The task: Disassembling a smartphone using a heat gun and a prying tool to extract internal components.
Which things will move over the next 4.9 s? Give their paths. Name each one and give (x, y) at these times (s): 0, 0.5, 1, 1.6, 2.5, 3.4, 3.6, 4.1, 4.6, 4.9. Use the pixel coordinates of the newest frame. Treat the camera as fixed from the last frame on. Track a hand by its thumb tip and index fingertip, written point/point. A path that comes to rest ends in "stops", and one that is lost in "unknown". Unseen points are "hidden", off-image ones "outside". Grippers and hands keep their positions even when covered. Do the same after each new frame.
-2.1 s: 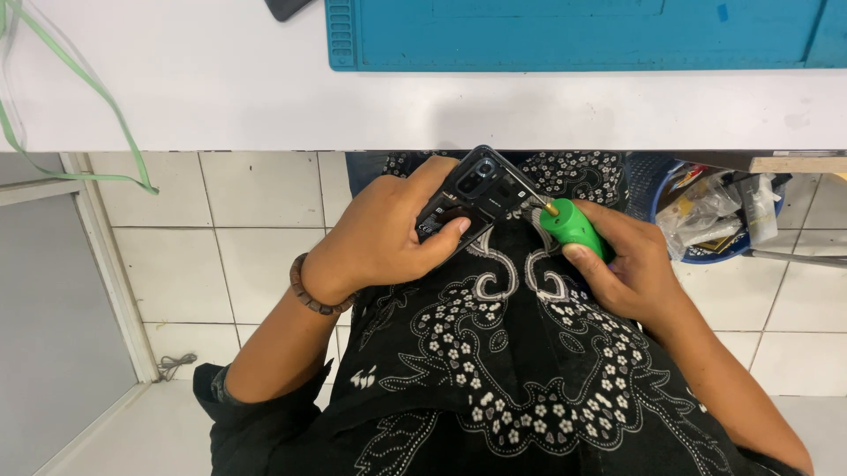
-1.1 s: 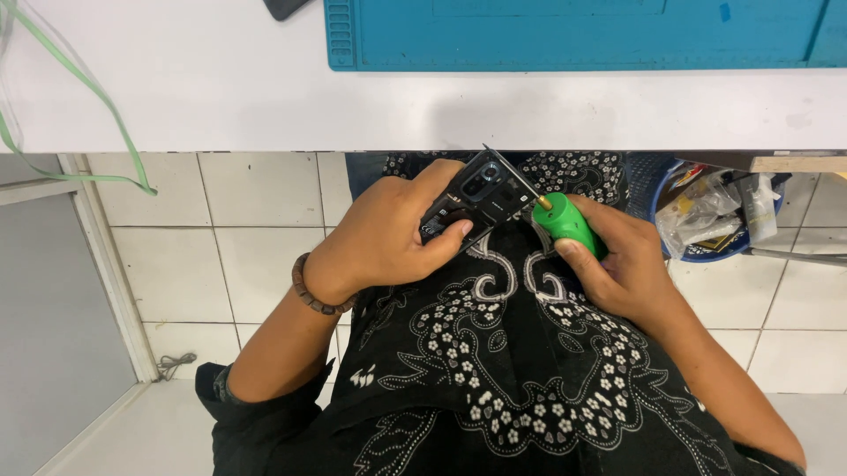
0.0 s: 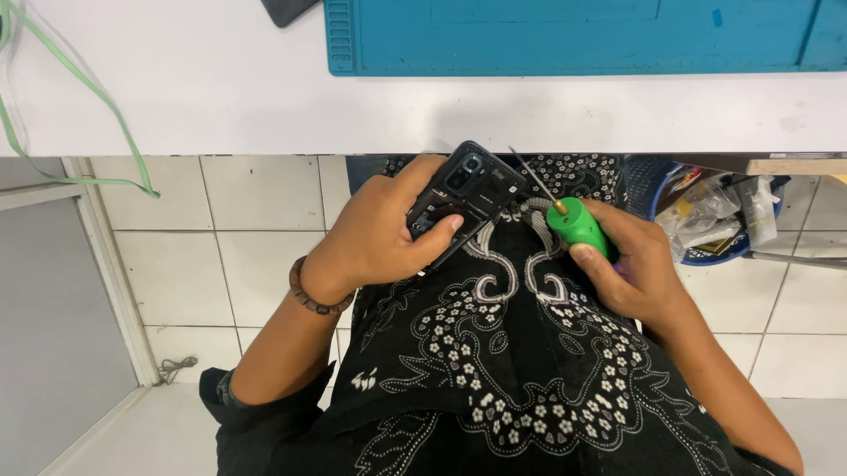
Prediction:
black smartphone with exposed battery: (443, 219) (449, 218) (448, 219) (444, 220) (439, 218) (436, 219) (435, 220) (458, 218) (486, 182) (456, 117)
green rotary tool with metal tip: (578, 229) (568, 228) (569, 230) (569, 229) (574, 230) (573, 233) (572, 233) (593, 197) (617, 158) (588, 189)
left hand: (454, 221)/(462, 177) (461, 225)/(470, 180) (460, 226)/(469, 179) (454, 222)/(462, 180) (449, 219)/(455, 178) (448, 218)/(451, 179) (449, 220)/(452, 178) (472, 228)/(486, 177) (417, 205)/(447, 123) (460, 179)/(418, 91)
right hand: (577, 243)/(570, 205) (566, 246)/(560, 208) (564, 246)/(559, 211) (566, 242)/(558, 208) (572, 250)/(566, 213) (571, 247)/(562, 213) (571, 249)/(562, 215) (584, 223)/(568, 182) (570, 184)/(588, 139) (537, 218)/(560, 168)

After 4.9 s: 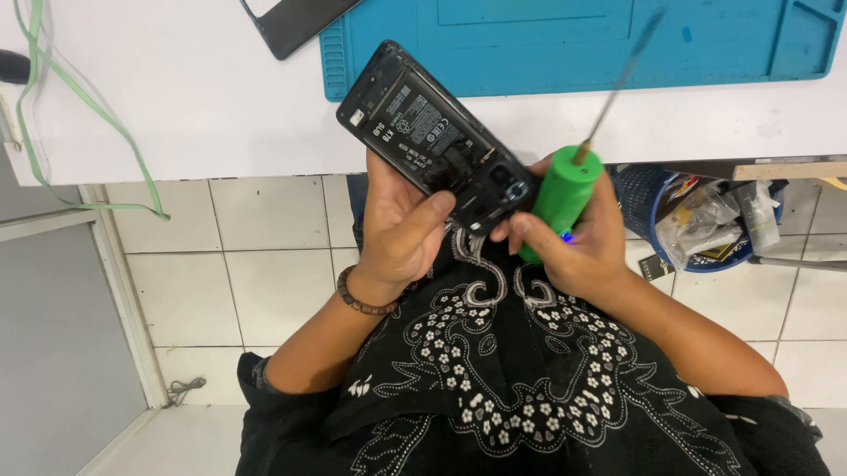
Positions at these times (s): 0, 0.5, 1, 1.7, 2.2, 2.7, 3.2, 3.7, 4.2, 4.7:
black smartphone with exposed battery: (435, 136) (358, 124) (347, 134) (381, 138) (392, 143) (393, 141) (390, 139) (392, 138) (418, 140) (429, 148)
green rotary tool with metal tip: (562, 196) (554, 244) (544, 246) (543, 242) (542, 239) (541, 243) (540, 243) (543, 239) (534, 248) (530, 250)
left hand: (442, 193)/(399, 115) (380, 146)/(318, 90) (372, 151)/(299, 100) (401, 161)/(347, 107) (412, 166)/(364, 113) (412, 163)/(361, 102) (408, 158)/(361, 100) (412, 159)/(364, 100) (416, 162)/(394, 83) (424, 172)/(421, 92)
right hand: (518, 225)/(536, 178) (552, 268)/(537, 218) (546, 268)/(531, 227) (545, 264)/(529, 226) (544, 260)/(528, 225) (543, 263)/(527, 226) (543, 263)/(527, 227) (544, 261)/(528, 225) (535, 270)/(522, 228) (532, 273)/(519, 231)

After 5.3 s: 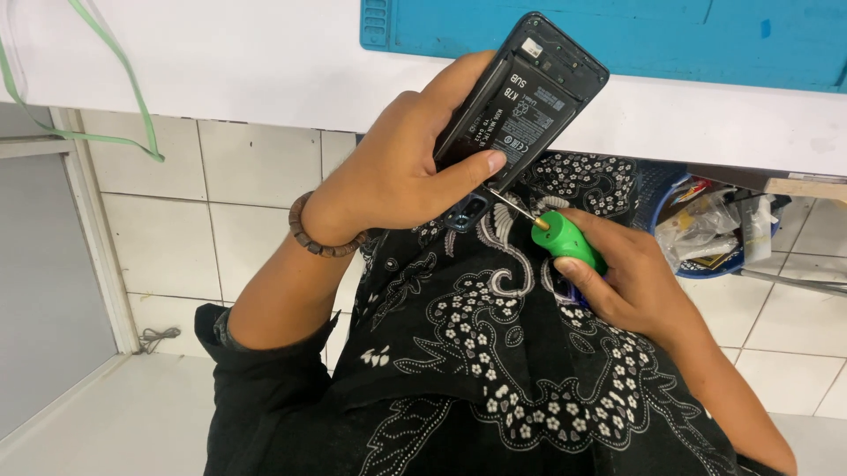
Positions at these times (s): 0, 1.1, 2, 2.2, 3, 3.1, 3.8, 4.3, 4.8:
black smartphone with exposed battery: (510, 122) (505, 108) (439, 83) (441, 83) (433, 96) (437, 97) (470, 125) (480, 130) (486, 131)
green rotary tool with metal tip: (564, 238) (561, 238) (568, 221) (569, 220) (572, 226) (572, 226) (575, 224) (578, 219) (579, 216)
left hand: (499, 151)/(517, 58) (493, 137)/(504, 45) (466, 105)/(405, 53) (467, 104)/(410, 57) (456, 120)/(411, 63) (459, 121)/(416, 61) (484, 146)/(455, 87) (494, 154)/(465, 92) (498, 156)/(471, 97)
right hand: (563, 260)/(552, 215) (560, 260)/(551, 214) (565, 238)/(559, 201) (565, 238)/(560, 200) (570, 245)/(562, 206) (568, 247)/(562, 206) (576, 244)/(564, 205) (579, 238)/(565, 202) (582, 233)/(564, 199)

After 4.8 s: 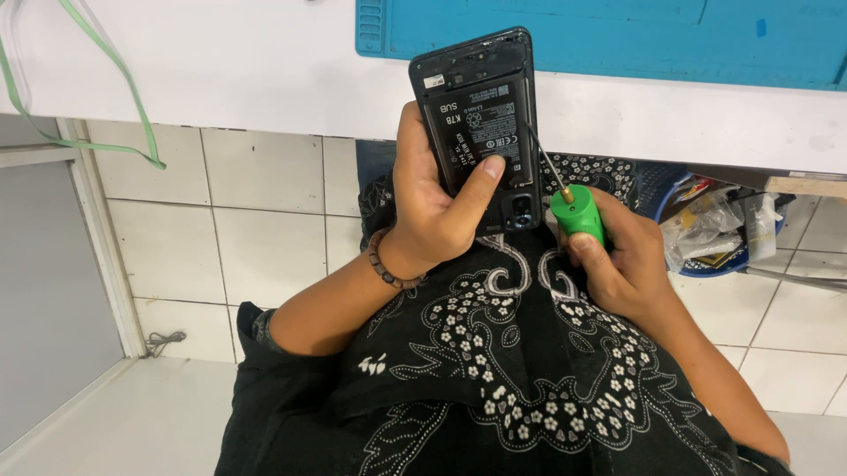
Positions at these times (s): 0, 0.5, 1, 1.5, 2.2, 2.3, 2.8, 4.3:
black smartphone with exposed battery: (480, 132) (485, 137) (491, 143) (500, 150) (506, 153) (508, 151) (516, 163) (485, 178)
green rotary tool with metal tip: (577, 216) (578, 212) (577, 208) (582, 204) (585, 204) (584, 203) (591, 201) (586, 214)
left hand: (493, 157)/(465, 98) (496, 160)/(471, 106) (499, 164)/(475, 113) (504, 167)/(488, 110) (509, 171)/(493, 112) (510, 171)/(495, 113) (516, 182)/(502, 131) (477, 194)/(483, 139)
right hand: (579, 232)/(562, 199) (579, 229)/(559, 197) (579, 225)/(560, 191) (585, 220)/(565, 183) (587, 219)/(566, 187) (587, 222)/(568, 184) (592, 214)/(571, 188) (584, 226)/(573, 192)

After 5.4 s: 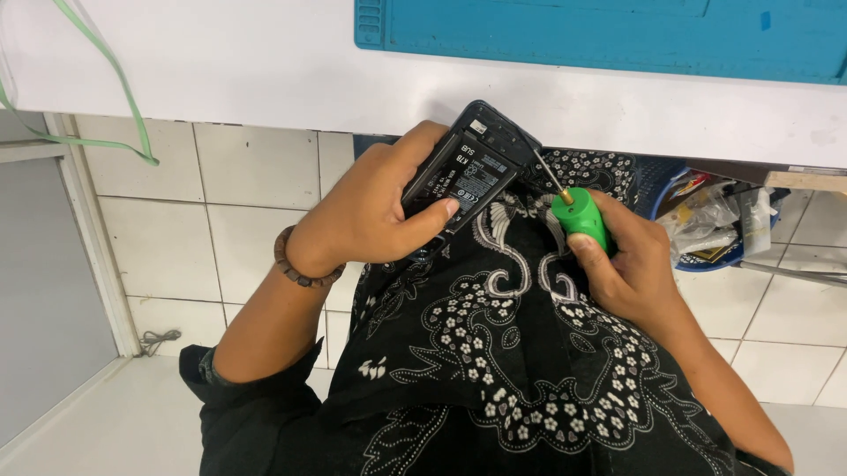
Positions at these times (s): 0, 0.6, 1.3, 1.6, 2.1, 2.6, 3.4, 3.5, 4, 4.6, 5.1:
black smartphone with exposed battery: (461, 182) (448, 176) (452, 185) (457, 184) (472, 195) (473, 193) (467, 191) (465, 190) (475, 192) (485, 194) (491, 147)
green rotary tool with metal tip: (580, 218) (582, 218) (594, 208) (576, 222) (576, 219) (580, 216) (577, 219) (570, 222) (574, 217) (576, 217) (638, 207)
left hand: (452, 198)/(472, 137) (440, 192)/(456, 127) (445, 205)/(462, 148) (452, 205)/(467, 156) (462, 217)/(479, 166) (466, 215)/(476, 172) (463, 209)/(485, 152) (463, 209)/(484, 149) (468, 216)/(481, 163) (472, 216)/(482, 172) (485, 173)/(502, 96)
right hand: (576, 233)/(566, 197) (578, 233)/(569, 197) (587, 223)/(574, 199) (574, 239)/(567, 203) (573, 235)/(565, 199) (575, 233)/(566, 197) (573, 234)/(563, 199) (569, 237)/(561, 202) (573, 232)/(564, 197) (574, 230)/(566, 194) (647, 218)/(613, 175)

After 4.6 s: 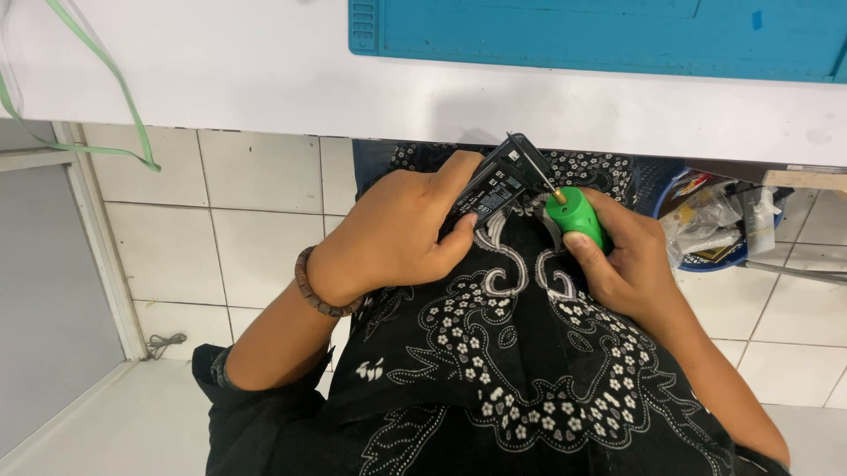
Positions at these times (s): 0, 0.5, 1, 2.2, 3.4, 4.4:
black smartphone with exposed battery: (483, 196) (487, 149) (584, 156) (571, 152) outside outside
green rotary tool with metal tip: (574, 218) (635, 208) (661, 188) (637, 187) (604, 237) (652, 265)
left hand: (471, 218)/(480, 175) (481, 175)/(498, 100) (568, 180)/(616, 90) (552, 177)/(604, 97) (666, 94)/(679, 73) (699, 208)/(662, 239)
right hand: (573, 232)/(564, 196) (644, 219)/(610, 177) (655, 214)/(640, 160) (632, 207)/(629, 157) (615, 256)/(583, 198) (730, 150)/(732, 151)

